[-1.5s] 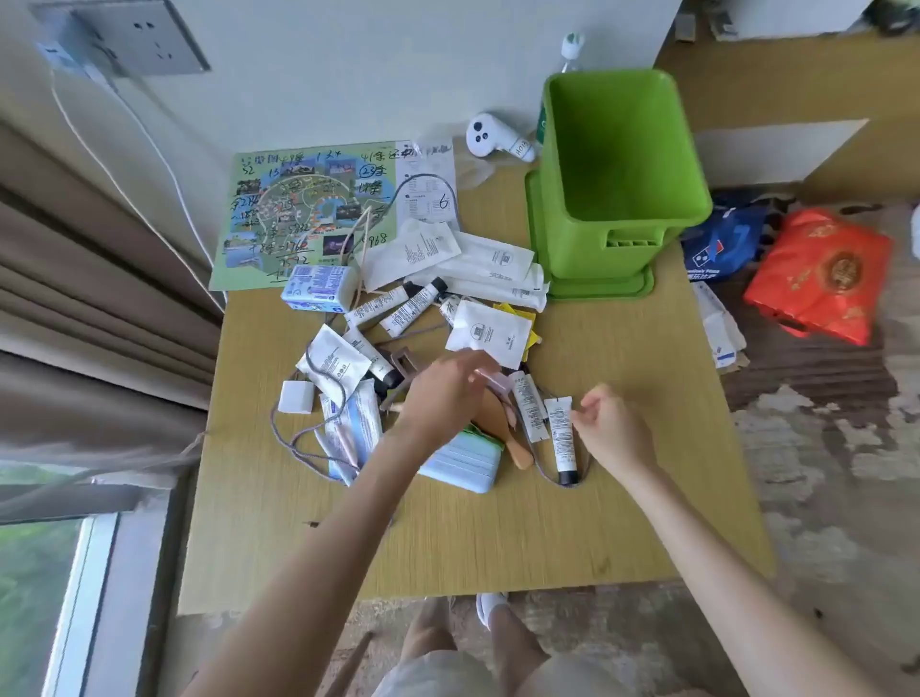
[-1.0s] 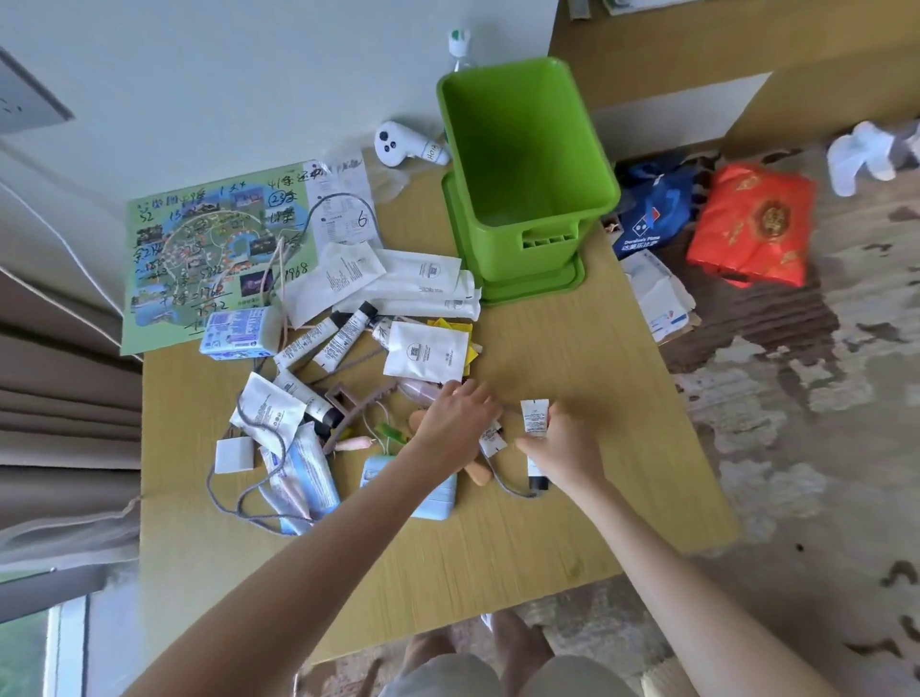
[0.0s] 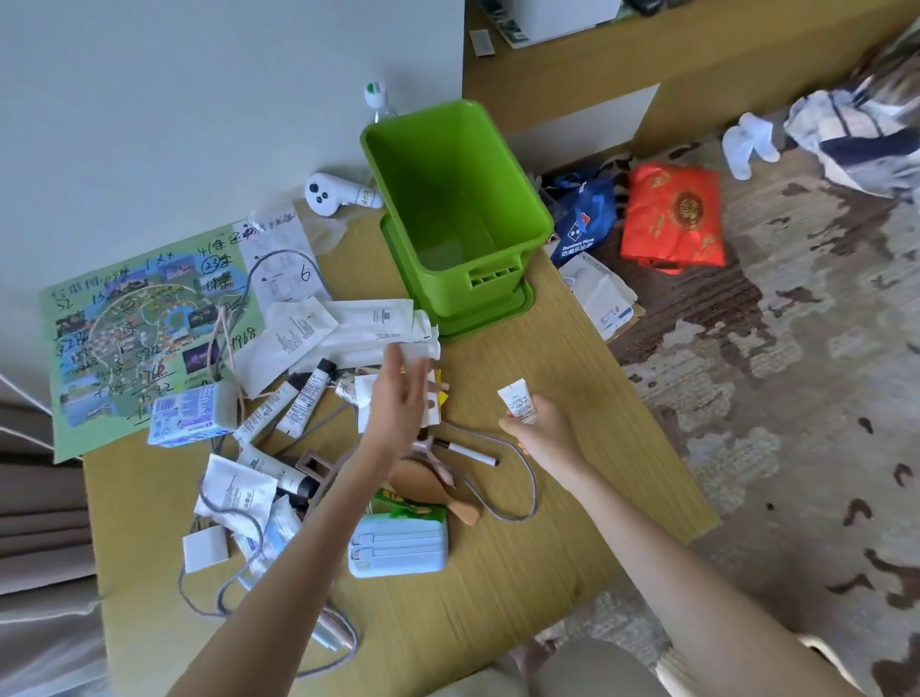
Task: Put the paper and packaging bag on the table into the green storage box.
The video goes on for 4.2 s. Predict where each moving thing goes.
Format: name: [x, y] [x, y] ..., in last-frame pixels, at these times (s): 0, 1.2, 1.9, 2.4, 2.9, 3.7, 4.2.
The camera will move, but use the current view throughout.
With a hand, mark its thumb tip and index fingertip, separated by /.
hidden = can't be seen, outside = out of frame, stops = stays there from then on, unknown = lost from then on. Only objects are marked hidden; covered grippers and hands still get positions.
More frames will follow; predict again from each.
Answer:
white tube with black cap: [520, 407] [431, 380] [466, 217] [475, 230] [453, 228] stops
white tube with black cap: hidden [280, 357] [256, 286] [309, 211] [371, 193] [468, 197] [457, 244]
white square sachet: [395, 401] [329, 375] [307, 296] [359, 215] [416, 194] [473, 262] [473, 262]
yellow tea packets: [438, 392] [406, 401] [414, 228] [446, 253] [438, 262] stops
left hand: [423, 356]/[418, 368] [306, 357]/[296, 361] [277, 277]/[273, 279] [331, 190]/[326, 190] [389, 166]/[386, 165] [468, 181]/[460, 170] [454, 180]/[460, 163]
right hand: [505, 422]/[515, 427] [406, 409]/[425, 371] [432, 227]/[438, 228] [469, 236]/[469, 237] [491, 168]/[495, 129] [514, 203]/[512, 137] [514, 202]/[512, 135]

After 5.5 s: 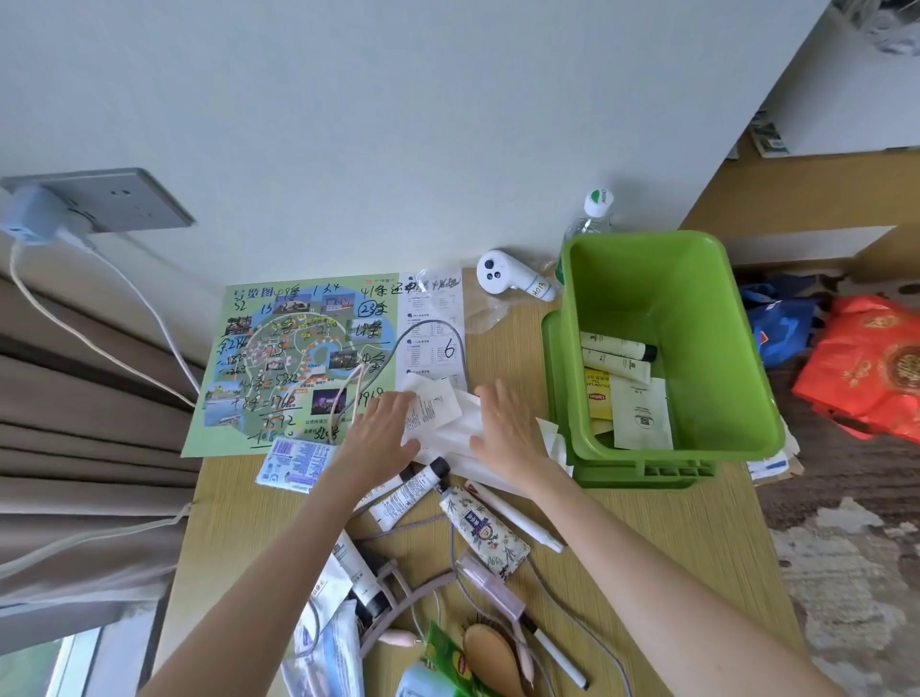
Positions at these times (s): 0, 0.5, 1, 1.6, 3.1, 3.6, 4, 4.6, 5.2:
bunch of long white packets: [477, 438] [469, 438] [466, 439] [438, 434] [346, 541] [413, 510] [429, 516] [409, 517] [661, 371]
white packet with striped end: [424, 410] [367, 375] [334, 449] [277, 570] [263, 599] [345, 535] [360, 536] [327, 587] [571, 384]
small white sachet: [325, 592] [325, 592] [325, 592] [325, 592] [325, 592] [325, 592] [305, 580] [269, 539] [525, 331]
left hand: [415, 436]/[411, 392] [376, 385]/[376, 380] [347, 425]/[344, 428] [291, 520]/[289, 533] [272, 527]/[278, 530] [260, 546]/[261, 529] [341, 607]/[325, 548] [299, 512]/[300, 515] [565, 322]/[561, 333]
right hand: [476, 430]/[477, 398] [476, 456]/[487, 424] [487, 456]/[485, 434] [432, 455]/[461, 441] [315, 568]/[341, 530] [388, 525]/[414, 481] [398, 530]/[430, 478] [389, 539]/[400, 488] [609, 372]/[608, 327]

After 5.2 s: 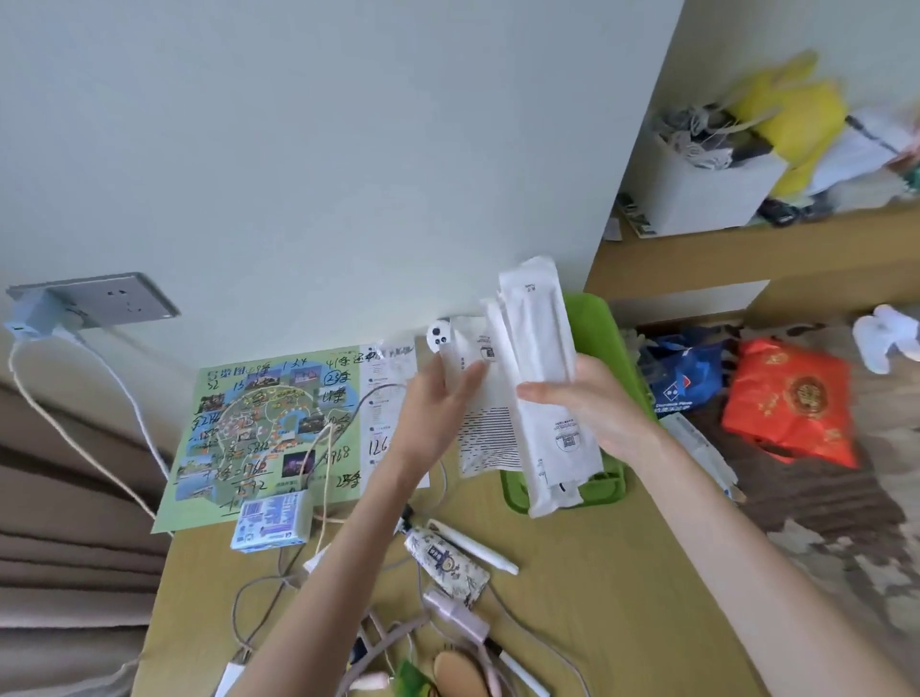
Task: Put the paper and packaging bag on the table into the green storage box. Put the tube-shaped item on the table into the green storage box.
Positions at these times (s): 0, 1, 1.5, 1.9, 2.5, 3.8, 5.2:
bunch of long white packets: [546, 385] [543, 411] stops
white packet with striped end: [484, 398] [502, 361] [584, 408] [574, 414] stops
small white sachet: [451, 366] [468, 322] hidden hidden hidden hidden hidden
white pen-shaped stick: [474, 548] [474, 548] [474, 548] [474, 548] [474, 548] [498, 541] [465, 537]
floral hand cream tube: [447, 563] [447, 563] [447, 563] [447, 563] [447, 563] [447, 563] [370, 518]
small pink bottle: [457, 615] [457, 615] [457, 615] [457, 615] [457, 615] [436, 568] [357, 508]
slim silver and black cosmetic pen: [519, 670] [519, 670] [519, 670] [519, 670] [519, 670] [519, 670] [465, 556]
left hand: [482, 360]/[481, 369] [484, 331]/[478, 342] [558, 393]/[545, 363] [553, 370]/[555, 353] [426, 551]/[437, 535] [420, 571]/[424, 547] [379, 539]/[345, 553]
right hand: [519, 394]/[516, 363] [581, 356]/[581, 339] [630, 405]/[635, 349] [631, 408]/[637, 351] [508, 534]/[490, 503] [509, 560]/[511, 558] [466, 566]/[470, 571]

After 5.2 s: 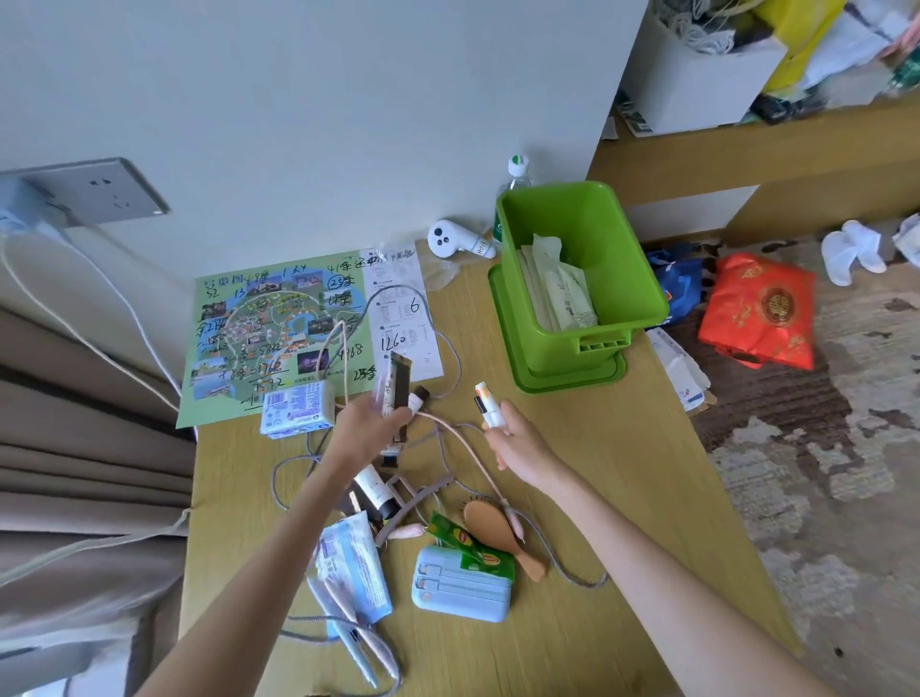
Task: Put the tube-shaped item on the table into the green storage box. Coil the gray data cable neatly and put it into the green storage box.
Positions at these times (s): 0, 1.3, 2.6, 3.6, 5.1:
white pen-shaped stick: [487, 404] [515, 231] hidden hidden hidden
floral hand cream tube: [398, 391] [389, 308] [562, 237] [587, 278] [587, 278]
small pink bottle: [384, 384] [369, 289] [552, 210] hidden [568, 256]
slim silver and black cosmetic pen: [487, 421] [525, 248] hidden hidden hidden
white tube with black cap: [411, 404] [536, 249] hidden [534, 255] hidden
gray data cable: [496, 503] [496, 503] [496, 503] [496, 503] [474, 393]
pale pink cable: [438, 424] [438, 424] [438, 424] [438, 424] [429, 404]
left hand: [406, 411]/[377, 422] [402, 308]/[370, 320] [581, 219]/[548, 221] [476, 270]/[485, 271] [407, 403]/[417, 398]
right hand: [490, 429]/[494, 431] [520, 262]/[538, 254] [622, 257]/[631, 221] [577, 290]/[575, 254] [480, 396]/[477, 394]

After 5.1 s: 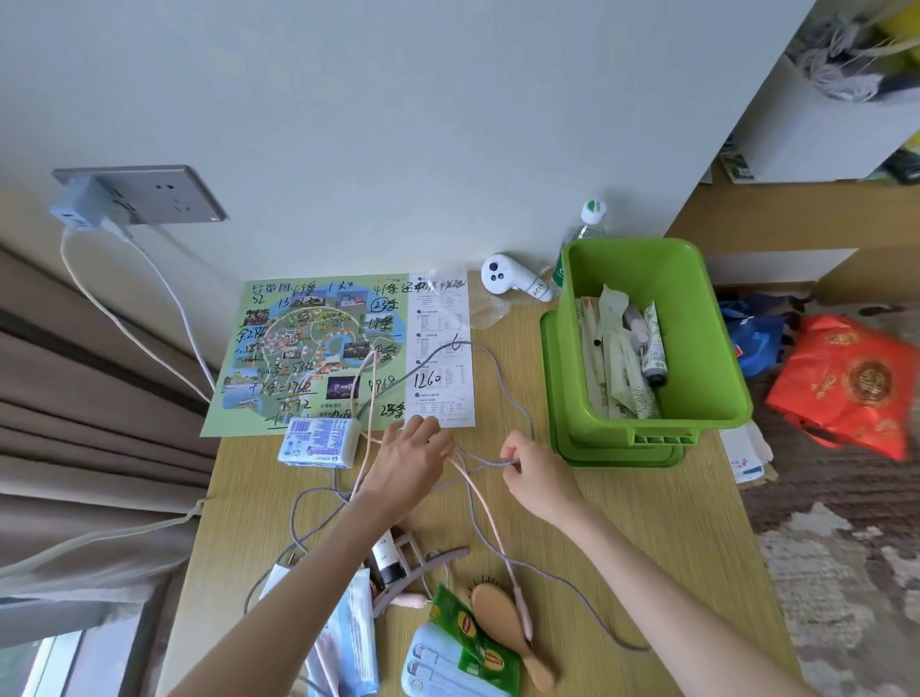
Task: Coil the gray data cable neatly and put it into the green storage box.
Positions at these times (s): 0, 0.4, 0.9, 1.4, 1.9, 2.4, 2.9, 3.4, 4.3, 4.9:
gray data cable: [503, 463] [479, 471] [490, 394] [516, 326] [529, 221] [588, 115] outside outside [411, 190] [444, 128]
pale pink cable: [453, 463] [422, 505] [442, 458] [439, 438] [450, 408] [417, 476] stops
left hand: [429, 458]/[441, 456] [392, 501]/[413, 494] [428, 460]/[425, 450] [418, 440]/[423, 438] [420, 415]/[424, 410] [450, 340]/[452, 339] [446, 137]/[475, 166] outside/[456, 0] [392, 132]/[425, 204] [325, 205]/[336, 172]
right hand: [510, 464]/[507, 461] [472, 474]/[490, 461] [494, 399]/[501, 422] [533, 313]/[526, 337] [593, 170]/[568, 205] [698, 20]/[647, 96] outside [768, 67]/[690, 129] [429, 237]/[425, 80] [545, 85]/[556, 90]

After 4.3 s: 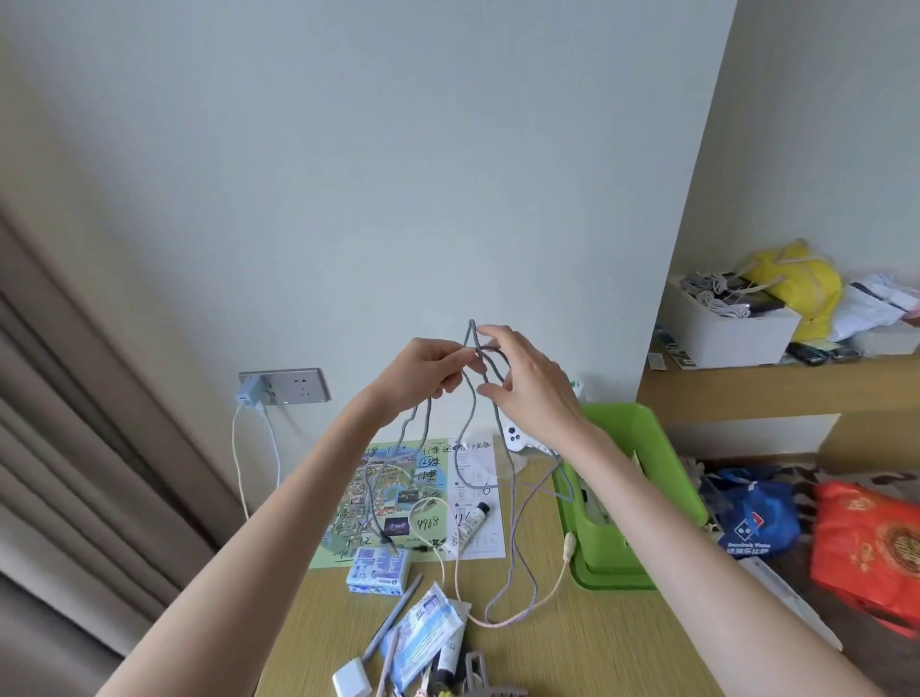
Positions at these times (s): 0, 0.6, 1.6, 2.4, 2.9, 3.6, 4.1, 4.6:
gray data cable: [474, 366] [486, 345] [439, 357] [440, 315] [440, 355] [458, 362] [457, 332] [457, 334]
left hand: [469, 347]/[479, 372] [438, 374]/[445, 362] [409, 357]/[416, 369] [369, 275]/[381, 298] [380, 298]/[398, 306] [472, 345]/[477, 376] [447, 308]/[478, 317] [449, 308]/[486, 318]
right hand: [480, 386]/[480, 331] [522, 331]/[528, 331] [445, 353]/[443, 346] [477, 336]/[479, 339] [491, 342]/[484, 355] [471, 330]/[470, 346] [482, 328]/[470, 352] [463, 333]/[459, 370]

